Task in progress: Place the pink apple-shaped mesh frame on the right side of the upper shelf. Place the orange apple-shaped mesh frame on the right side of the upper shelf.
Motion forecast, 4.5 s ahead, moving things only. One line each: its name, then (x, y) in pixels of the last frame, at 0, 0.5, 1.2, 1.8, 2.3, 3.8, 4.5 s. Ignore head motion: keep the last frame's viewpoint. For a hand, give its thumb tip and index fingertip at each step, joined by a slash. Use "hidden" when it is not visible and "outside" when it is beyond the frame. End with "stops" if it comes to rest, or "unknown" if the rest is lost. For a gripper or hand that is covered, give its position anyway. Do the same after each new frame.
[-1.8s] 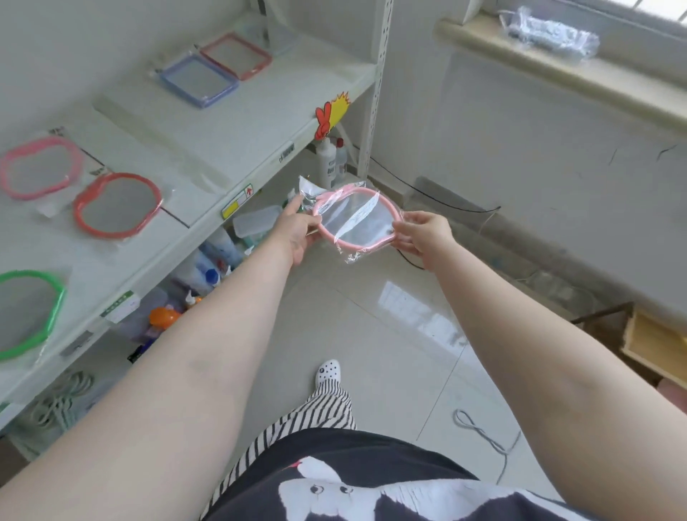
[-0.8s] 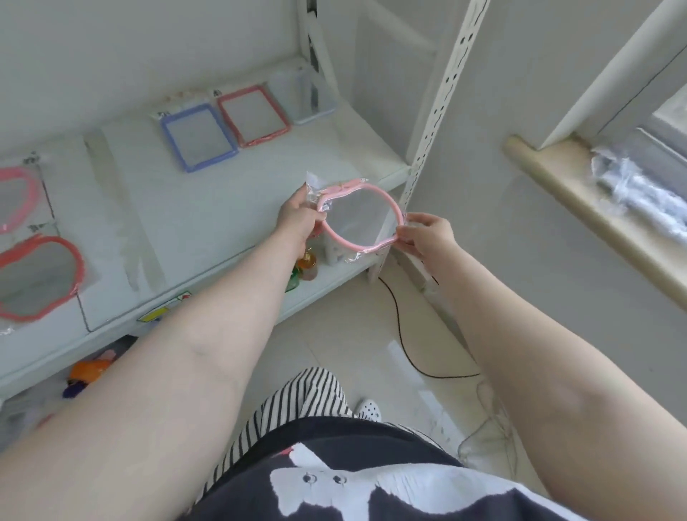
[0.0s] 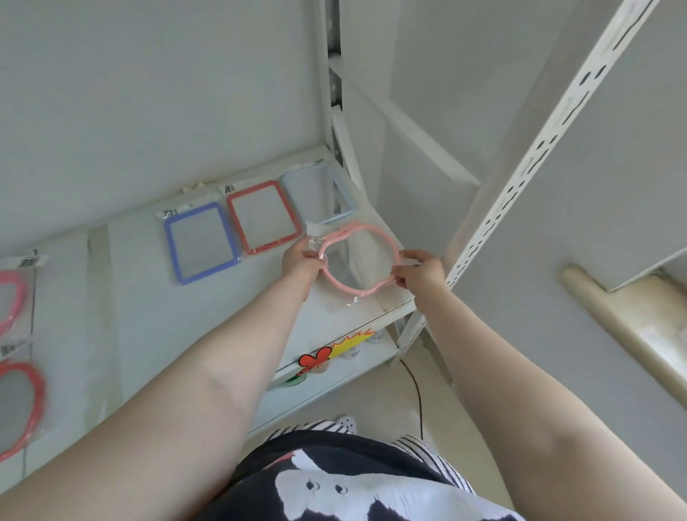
left hand: (326, 267)/(308, 240) (329, 266)/(307, 243) (326, 265)/(301, 247) (316, 324)/(310, 300) outside/(232, 487) outside outside
right hand: (396, 274)/(399, 257) (394, 271)/(399, 256) (394, 270)/(401, 256) (379, 305)/(382, 287) (289, 501)/(278, 459) outside outside

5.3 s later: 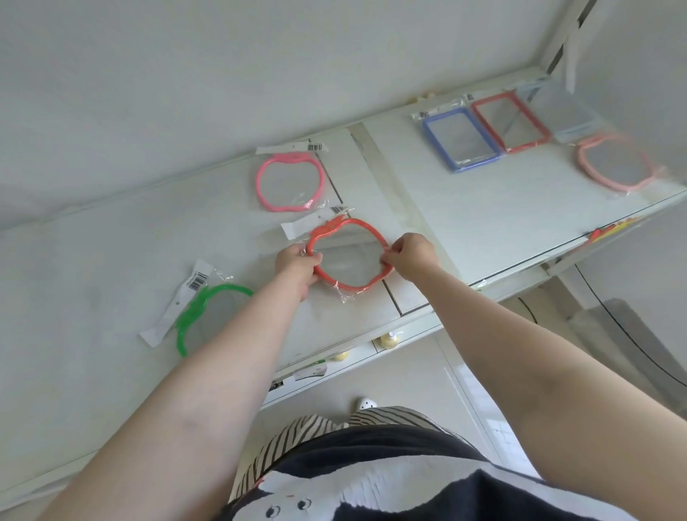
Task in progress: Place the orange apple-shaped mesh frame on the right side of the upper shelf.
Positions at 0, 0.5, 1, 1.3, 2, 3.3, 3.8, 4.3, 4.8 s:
orange apple-shaped frame: (349, 255) (358, 262) (425, 384) (526, 440) (684, 420) (571, 185) (558, 187) (556, 185) (551, 188)
left hand: (321, 259)/(318, 247) (324, 267)/(321, 258) (379, 370)/(384, 360) (475, 410)/(486, 401) (639, 394)/(628, 373) (546, 179)/(536, 172) (531, 178)/(521, 175) (598, 194)/(561, 158) (590, 197)/(557, 162)
right hand: (387, 257)/(394, 260) (399, 271)/(404, 263) (474, 425)/(481, 408) (584, 502)/(593, 478) outside (627, 184)/(629, 179) (612, 186)/(614, 183) (618, 178)/(618, 165) (617, 179)/(619, 165)

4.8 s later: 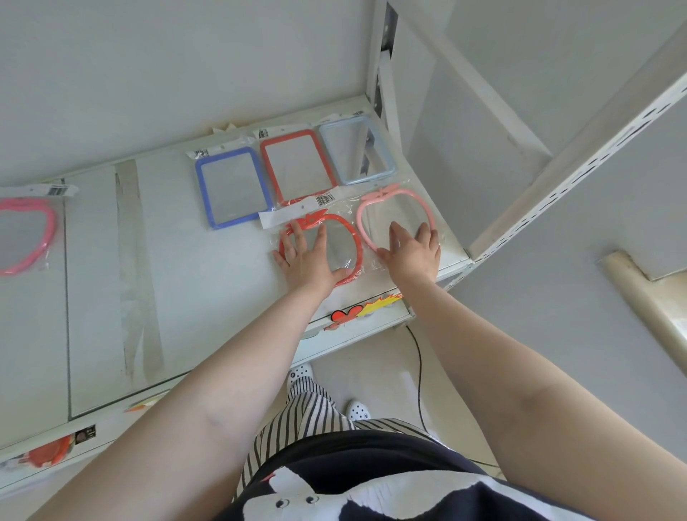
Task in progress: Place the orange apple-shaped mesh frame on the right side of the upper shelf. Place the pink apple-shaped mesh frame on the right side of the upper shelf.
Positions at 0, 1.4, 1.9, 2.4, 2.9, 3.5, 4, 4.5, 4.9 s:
bright pink apple-shaped frame: (18, 235) (18, 235) (18, 235) (18, 235) (18, 235) (18, 235) (18, 235) (16, 234) outside
left hand: (349, 267)/(320, 223) (130, 398)/(138, 366) outside outside outside outside outside outside outside
right hand: (384, 247)/(393, 228) (195, 364)/(191, 340) outside outside outside outside outside (7, 260)/(48, 262) outside

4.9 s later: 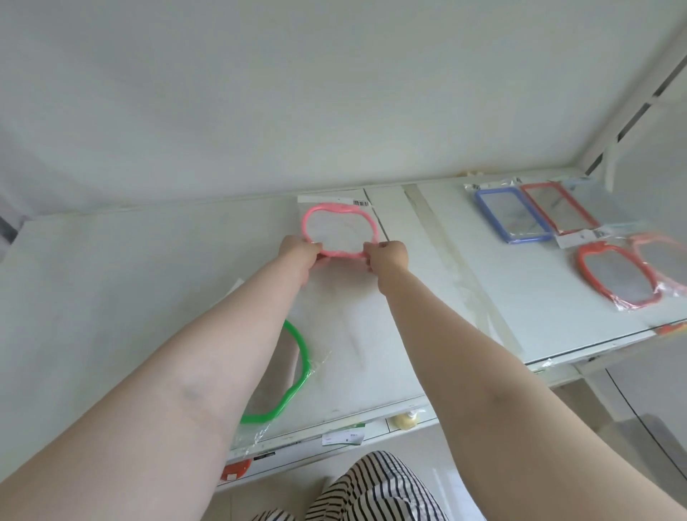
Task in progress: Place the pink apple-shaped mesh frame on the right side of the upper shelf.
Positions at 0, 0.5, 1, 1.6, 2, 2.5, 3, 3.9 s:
bright pink apple-shaped frame: (339, 231) (347, 282) (412, 451) outside outside outside (638, 354) (562, 288)
left hand: (319, 250)/(319, 246) (310, 298)/(309, 291) (363, 418)/(360, 396) outside outside (673, 411)/(639, 387) (615, 335)/(588, 319) (537, 273)/(533, 264)
right hand: (368, 250)/(367, 257) (381, 324)/(390, 319) outside outside outside outside outside (630, 307)/(620, 296)

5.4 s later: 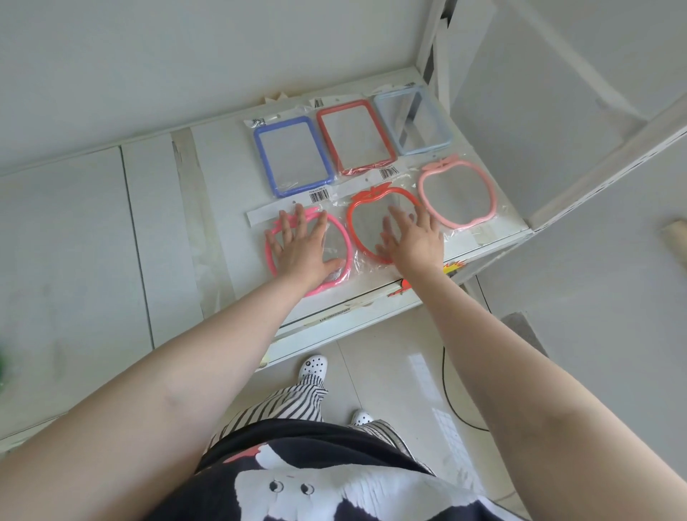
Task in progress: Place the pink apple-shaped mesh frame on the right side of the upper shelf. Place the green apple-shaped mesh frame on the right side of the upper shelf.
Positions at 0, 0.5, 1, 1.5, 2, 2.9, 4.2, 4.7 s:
left hand: (341, 258)/(323, 209) (383, 251)/(372, 209) (381, 252)/(373, 209) (380, 251)/(372, 211) (350, 241)/(354, 230) (111, 435)/(117, 414) outside outside
right hand: (389, 228)/(395, 205) (446, 217)/(450, 204) (437, 221)/(445, 203) (438, 219)/(447, 202) (391, 249)/(394, 232) (188, 402)/(193, 381) outside outside

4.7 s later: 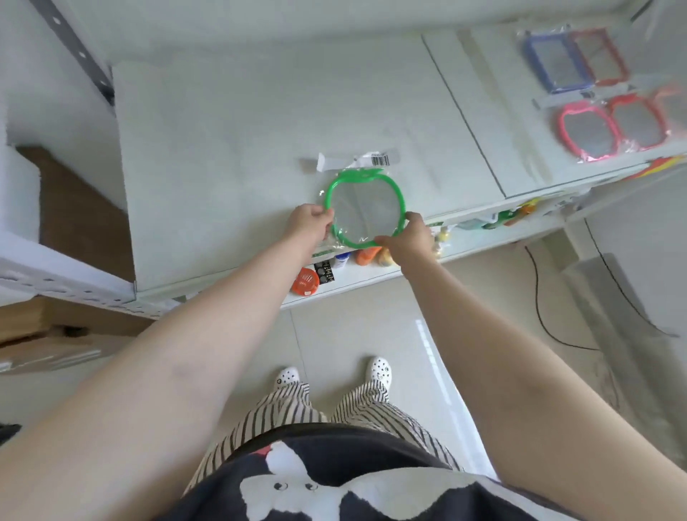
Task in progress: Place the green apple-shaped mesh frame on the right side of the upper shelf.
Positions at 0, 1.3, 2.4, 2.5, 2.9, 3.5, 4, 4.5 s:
green apple-shaped frame: (365, 208) (557, 261) (545, 152) (531, 149) (509, 145) stops
left hand: (330, 212)/(335, 214) (555, 247)/(557, 242) (553, 143)/(541, 131) (539, 140)/(525, 128) (511, 131)/(499, 124) (515, 128)/(495, 117) (557, 157)/(528, 114) (561, 149)/(534, 110)
right hand: (375, 240)/(404, 219) (617, 300)/(615, 290) (621, 160)/(613, 147) (608, 156)/(599, 141) (577, 148)/(570, 133) (595, 139)/(585, 136) (593, 147)/(595, 133) (597, 141)/(600, 128)

